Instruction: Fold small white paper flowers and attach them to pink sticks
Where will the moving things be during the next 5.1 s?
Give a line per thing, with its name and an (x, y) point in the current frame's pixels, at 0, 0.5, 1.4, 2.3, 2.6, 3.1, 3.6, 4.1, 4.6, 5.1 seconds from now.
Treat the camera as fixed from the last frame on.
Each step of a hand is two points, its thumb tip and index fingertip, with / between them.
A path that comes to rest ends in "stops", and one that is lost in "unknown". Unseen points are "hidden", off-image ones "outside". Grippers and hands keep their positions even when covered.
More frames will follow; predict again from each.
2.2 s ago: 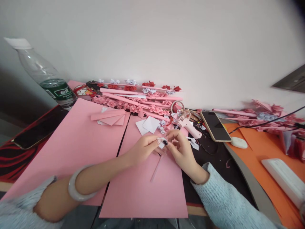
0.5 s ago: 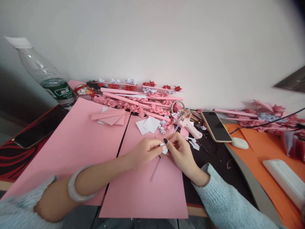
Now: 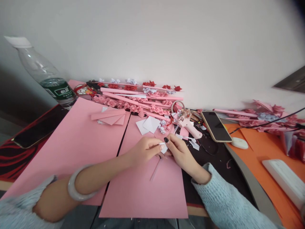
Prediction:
small folded white paper flower: (163, 148) (164, 147) (164, 145) (163, 140) (163, 140) (161, 143) (160, 138) stops
left hand: (166, 146)/(167, 154) (165, 146)/(166, 151) (166, 144)/(167, 146) (163, 140)/(165, 137) (163, 139)/(165, 137) (164, 140)/(164, 144) (162, 136)/(162, 140) (161, 137)/(161, 139) stops
right hand: (166, 140)/(169, 148) (169, 138)/(171, 149) (169, 139)/(170, 142) (167, 144)/(170, 151) (166, 143)/(169, 145) (165, 143)/(167, 147) (168, 140)/(164, 141) (167, 145)/(163, 146) (169, 140)/(163, 137) (168, 142)/(162, 140)

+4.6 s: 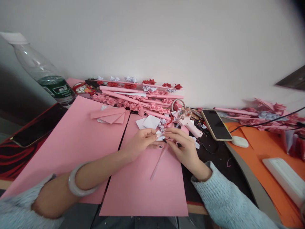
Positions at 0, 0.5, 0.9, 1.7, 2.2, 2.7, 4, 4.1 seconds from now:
small folded white paper flower: (160, 136) (159, 136) (159, 137) (160, 137) (159, 138) (159, 139) (164, 141) (165, 140)
left hand: (161, 134)/(161, 136) (160, 135)/(162, 136) (160, 135)/(162, 136) (161, 135)/(162, 137) (159, 136)/(164, 135) (160, 138)/(164, 136) (162, 140)/(165, 142) (163, 141)/(164, 144)
right hand: (169, 139)/(163, 135) (168, 141)/(162, 139) (167, 142)/(162, 140) (166, 143)/(161, 137) (166, 143)/(160, 139) (166, 144)/(159, 143) (168, 139)/(170, 147) (169, 137)/(170, 145)

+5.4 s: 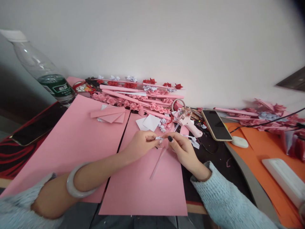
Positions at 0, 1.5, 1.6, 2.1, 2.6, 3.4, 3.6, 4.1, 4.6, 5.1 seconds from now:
small folded white paper flower: (159, 139) (162, 144) (162, 144) (163, 151) (163, 146) (165, 143) (165, 136) (161, 136) stops
left hand: (163, 141)/(162, 143) (166, 147)/(165, 148) (166, 148)/(165, 149) (167, 155)/(166, 155) (166, 148)/(163, 153) (162, 152)/(160, 151) (163, 142)/(160, 142) (161, 136)/(163, 143) stops
right hand: (170, 138)/(163, 138) (172, 139)/(171, 152) (173, 138)/(169, 149) (163, 147)/(165, 155) (171, 139)/(171, 145) (165, 145)/(166, 149) (168, 139)/(167, 146) (169, 139)/(167, 141) (169, 140)/(161, 133) (169, 140)/(161, 133)

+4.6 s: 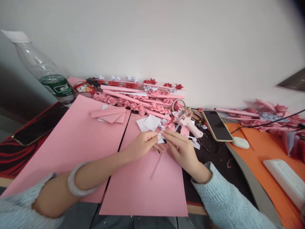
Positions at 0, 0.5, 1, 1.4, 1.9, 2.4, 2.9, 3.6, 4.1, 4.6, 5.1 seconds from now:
left hand: (162, 136)/(163, 144) (162, 136)/(164, 143) (163, 136)/(165, 143) (163, 136)/(164, 142) (164, 137)/(165, 142) (163, 137)/(163, 142) (163, 137)/(162, 141) (162, 137)/(163, 141) (161, 135)/(165, 138) (159, 136)/(164, 137) (164, 137)/(164, 144)
right hand: (169, 140)/(161, 133) (169, 140)/(161, 133) (169, 141)/(161, 133) (168, 141)/(161, 132) (168, 141)/(161, 133) (168, 141)/(161, 132) (169, 140)/(161, 132) (170, 140)/(162, 137) (170, 145)/(160, 137) (169, 145)/(160, 140) (173, 138)/(169, 136)

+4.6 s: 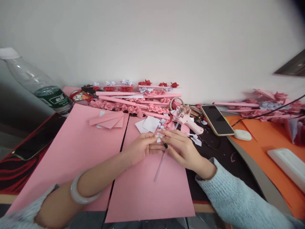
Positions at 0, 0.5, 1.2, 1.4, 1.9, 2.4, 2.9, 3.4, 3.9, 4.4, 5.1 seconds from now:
small folded white paper flower: (159, 137) (163, 140) (164, 142) (166, 143) (164, 139) (164, 137) (163, 137) (163, 138) (163, 139) (163, 137) (160, 138)
left hand: (159, 137)/(163, 137) (163, 138)/(165, 145) (163, 141)/(164, 146) (164, 144)/(166, 149) (163, 139)/(166, 143) (163, 138)/(166, 141) (163, 138)/(166, 141) (164, 140)/(166, 142) (162, 138)/(165, 140) stops
right hand: (169, 145)/(159, 141) (173, 137)/(169, 135) (169, 139)/(172, 146) (171, 136)/(169, 139) (172, 137)/(163, 133) (173, 138)/(164, 133) (172, 138)/(163, 132) (169, 140)/(163, 134) (168, 142)/(160, 136) (168, 142)/(160, 131) (170, 143)/(159, 135)

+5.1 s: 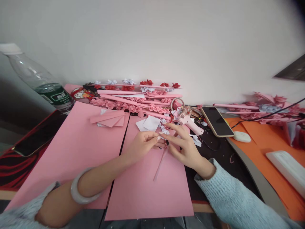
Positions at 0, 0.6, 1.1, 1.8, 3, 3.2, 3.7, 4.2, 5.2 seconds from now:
small folded white paper flower: (161, 137) (161, 139) (162, 139) (165, 142) (164, 143) (162, 143) (160, 139) (160, 139) (163, 147)
left hand: (162, 137)/(165, 139) (163, 137)/(166, 139) (163, 138)/(167, 139) (163, 140)/(166, 142) (167, 146)/(166, 148) (167, 146)/(165, 148) (164, 141)/(164, 143) (164, 142)/(164, 144) (168, 148)/(167, 152)
right hand: (170, 143)/(160, 135) (171, 143)/(160, 136) (172, 145)/(161, 139) (170, 137)/(172, 144) (168, 141)/(172, 150) (169, 140)/(172, 147) (171, 141)/(164, 136) (170, 141)/(163, 140) (166, 143)/(170, 149)

